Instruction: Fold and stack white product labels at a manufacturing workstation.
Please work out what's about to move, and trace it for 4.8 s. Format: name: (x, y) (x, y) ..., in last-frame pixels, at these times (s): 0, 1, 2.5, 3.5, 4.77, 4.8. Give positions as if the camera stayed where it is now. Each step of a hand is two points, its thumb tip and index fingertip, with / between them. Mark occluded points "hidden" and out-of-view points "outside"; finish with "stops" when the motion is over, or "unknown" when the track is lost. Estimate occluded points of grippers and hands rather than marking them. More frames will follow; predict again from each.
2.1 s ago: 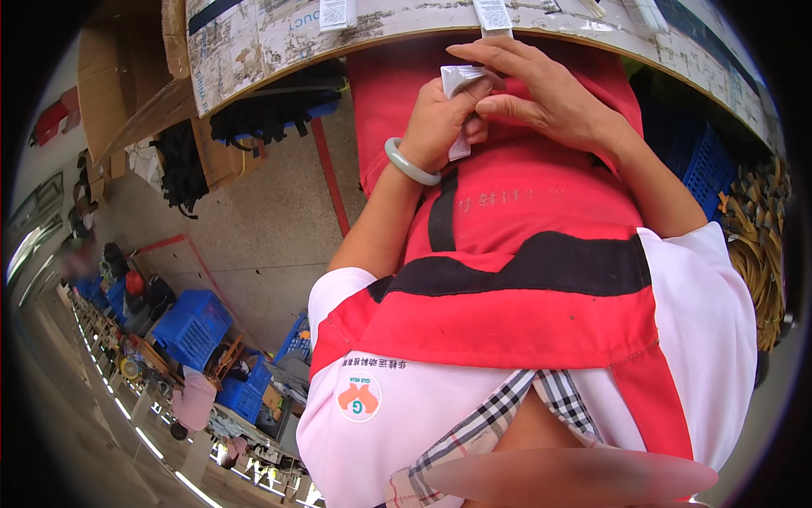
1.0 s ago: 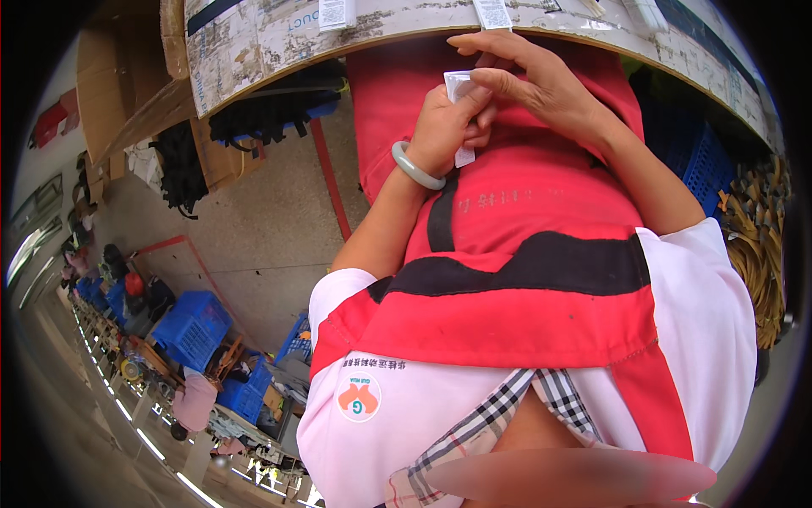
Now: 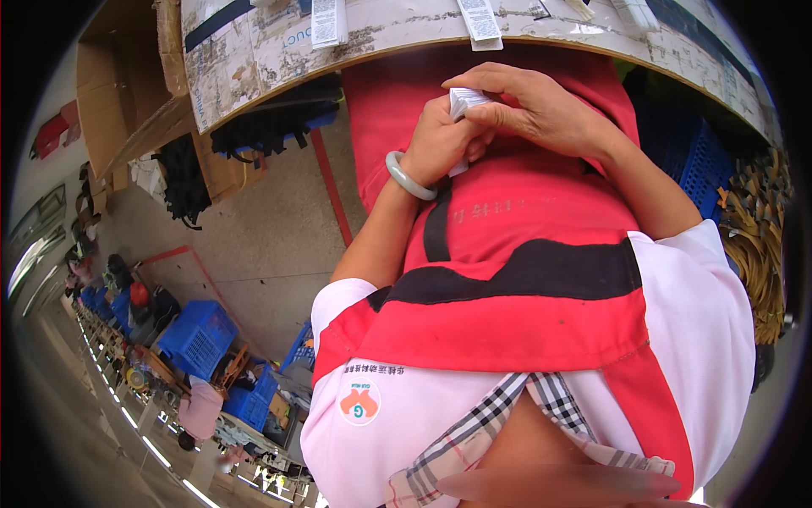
stack of folded white labels: (464, 107) (422, 44) (433, 47) (415, 29) (440, 48) (435, 43)
white printed label: hidden hidden outside (458, 37) hidden hidden
left hand: (491, 109)/(489, 126) (454, 39)/(465, 41) (451, 14)/(471, 29) (450, 26)/(445, 13) (471, 47)/(479, 59) (469, 43)/(478, 56)
right hand: (475, 111)/(458, 86) outside (458, 10)/(451, 11) (470, 15)/(465, 15) (456, 38)/(447, 35) (455, 34)/(448, 35)

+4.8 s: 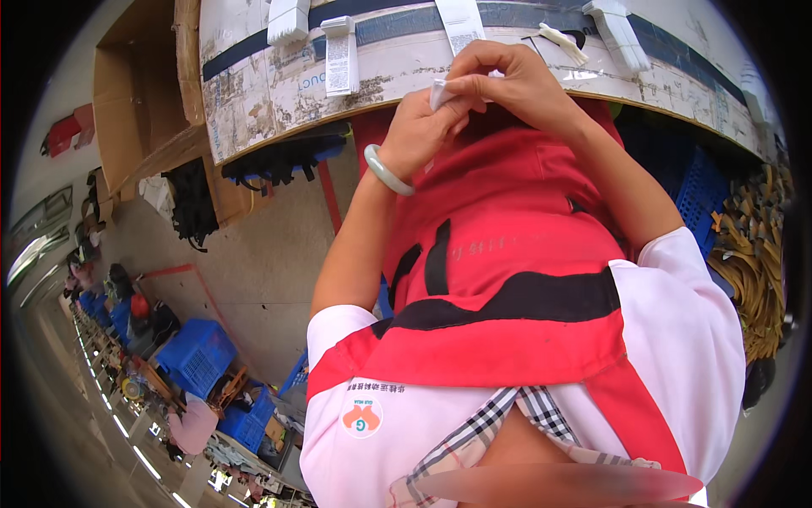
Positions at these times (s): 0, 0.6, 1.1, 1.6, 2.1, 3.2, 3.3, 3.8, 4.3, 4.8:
stack of folded white labels: (440, 95) (425, 70) (420, 75) (431, 110) (415, 77) (439, 109) (441, 102) (445, 99) (449, 104) (434, 91)
white printed label: (463, 28) (453, 78) (463, 76) (466, 123) hidden hidden hidden hidden hidden hidden
white printed label: hidden hidden hidden (468, 30) (469, 48) (452, 127) hidden hidden hidden hidden
left hand: (471, 96)/(479, 107) (441, 61)/(438, 48) (457, 68)/(452, 57) (467, 84)/(474, 93) (446, 73)/(443, 61) (462, 85)/(479, 94) (457, 88)/(471, 92) (473, 100)/(479, 105) (481, 108)/(489, 122) (463, 90)/(472, 92)
right hand: (458, 87)/(452, 87) (474, 53)/(462, 43) (477, 69)/(472, 60) (467, 82)/(464, 87) (467, 40)/(465, 32) (465, 76)/(456, 74) (469, 81)/(457, 67) (459, 110)/(441, 68) (463, 91)/(462, 93) (477, 42)/(472, 30)

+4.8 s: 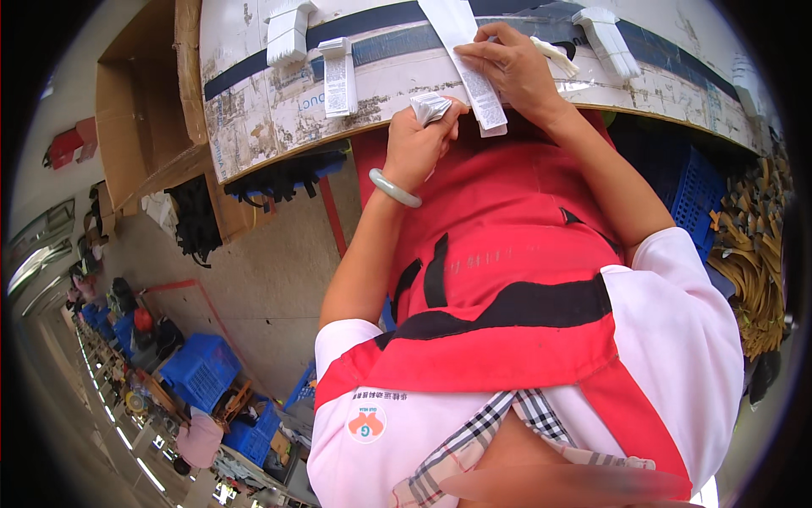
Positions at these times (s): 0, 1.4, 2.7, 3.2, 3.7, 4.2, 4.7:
stack of folded white labels: (429, 110) (428, 113) (428, 107) (422, 116) (426, 120) (433, 126) (422, 109)
white printed label: (464, 53) (464, 53) (457, 117) (464, 123) (481, 171) hidden hidden
white printed label: hidden hidden hidden hidden (471, 75) (473, 83) (455, 125)
left hand: (456, 109)/(465, 110) (447, 111)/(452, 103) (450, 98)/(448, 85) (455, 115)/(450, 100) (455, 113)/(462, 116) (456, 115)/(468, 118) (445, 110)/(444, 97)
right hand: (468, 60)/(463, 48) (545, 47)/(547, 36) (475, 93)/(467, 81) (476, 104)/(471, 97) (484, 127)/(482, 128) (475, 69)/(473, 58) (474, 95)/(467, 82)

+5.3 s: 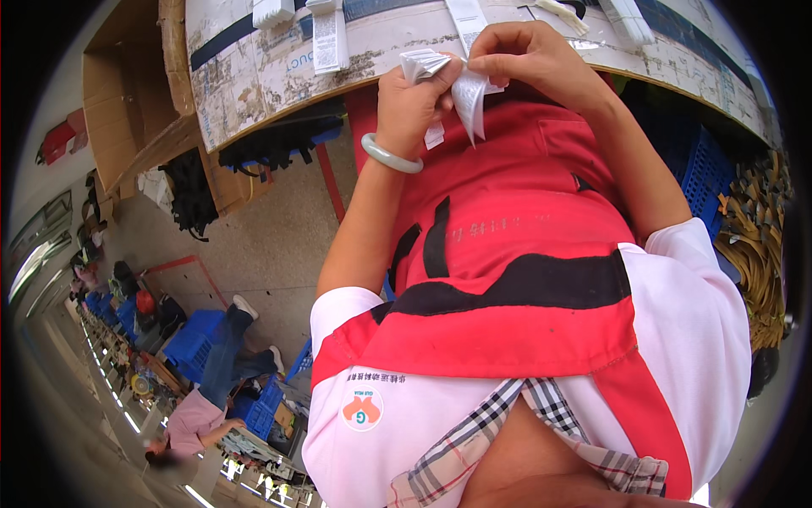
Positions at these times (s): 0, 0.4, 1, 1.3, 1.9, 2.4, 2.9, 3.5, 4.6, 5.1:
stack of folded white labels: (424, 70) (436, 85) (416, 56) (415, 58) (420, 70) (432, 95) (412, 57) (415, 65) (436, 105) (437, 86)
white printed label: hidden (471, 32) (475, 37) (456, 55) (460, 78) (447, 110) hidden hidden hidden hidden
white printed label: hidden hidden hidden hidden hidden (462, 17) (470, 33) (461, 69) (457, 106) hidden
left hand: (456, 65)/(458, 65) (450, 62)/(473, 76) (449, 49)/(448, 42) (434, 57)/(440, 43) (441, 70)/(446, 56) (448, 62)/(471, 73) (448, 55)/(445, 49) (440, 65)/(441, 47) (444, 57)/(474, 77) (461, 81)/(470, 81)
right hand: (478, 60)/(476, 60) (466, 47)/(461, 43) (468, 20)/(467, 13) (466, 48)/(462, 41) (466, 56)/(466, 58) (455, 63)/(453, 72) (469, 17)/(472, 14) (473, 50)/(465, 46) (460, 66)/(457, 67) (459, 100)/(444, 59)

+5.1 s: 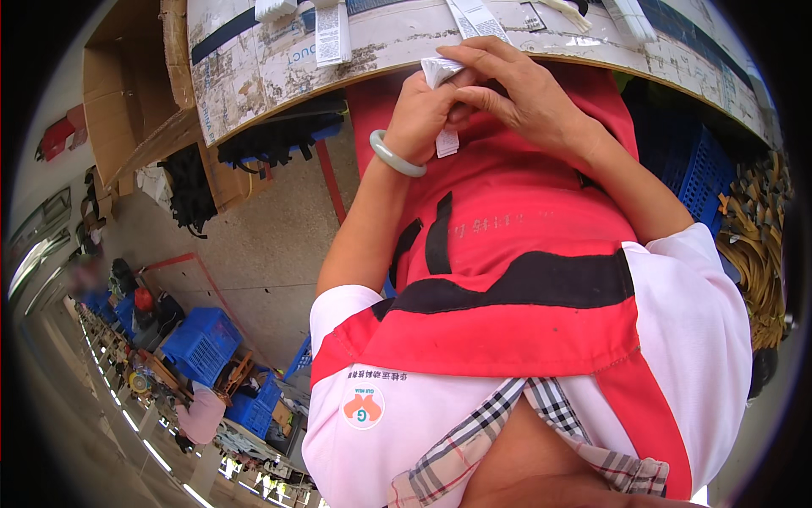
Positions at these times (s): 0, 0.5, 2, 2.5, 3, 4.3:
stack of folded white labels: (440, 79) (452, 84) (422, 68) (424, 74) (428, 81) (444, 107)
white printed label: hidden (479, 30) (467, 61) (465, 67) (467, 70) (457, 127)
left hand: (465, 75)/(473, 75) (484, 89)/(492, 97) (447, 64)/(448, 52) (445, 72)/(447, 53) (445, 79)/(453, 58) (460, 81)/(473, 92)
right hand: (463, 93)/(448, 52) (479, 9)/outside (474, 54)/(472, 48) (475, 60)/(472, 53) (470, 65)/(470, 63) (469, 73)/(460, 67)

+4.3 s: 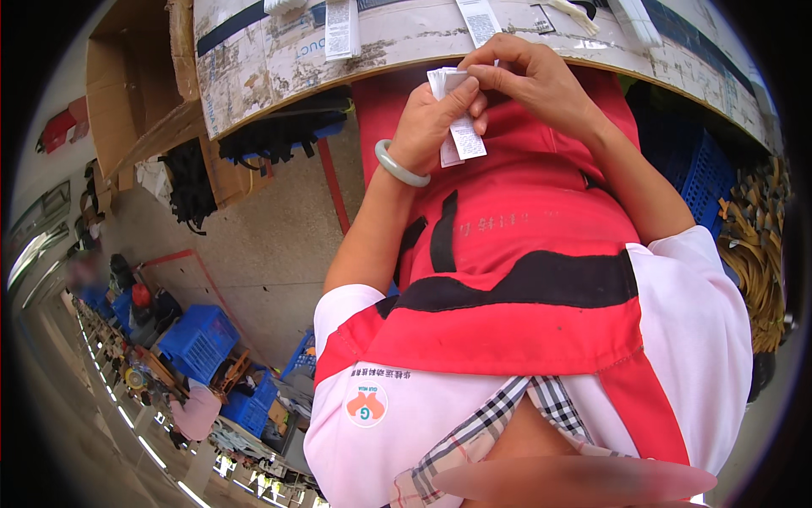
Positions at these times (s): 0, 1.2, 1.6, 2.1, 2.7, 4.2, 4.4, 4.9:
stack of folded white labels: (453, 104) (447, 83) (439, 67) (423, 55) (436, 89) (424, 63) (440, 93) (448, 91)
white printed label: (478, 20) (478, 20) (478, 19) (465, 66) (462, 100) hidden hidden hidden
white printed label: hidden hidden hidden hidden outside (480, 91) (461, 95) (457, 113)
left hand: (470, 79)/(482, 91) (478, 81)/(486, 90) (475, 73)/(481, 69) (452, 57)/(447, 38) (455, 53)/(480, 70) (457, 54)/(464, 52) (442, 42)/(484, 67) (484, 87)/(481, 78)
right hand: (479, 72)/(469, 65) (541, 3)/outside (474, 9)/(473, 1) (480, 41)/(474, 30) (466, 61)/(465, 67) (483, 72)/(482, 79) (466, 54)/(465, 58) (470, 70)/(469, 62)

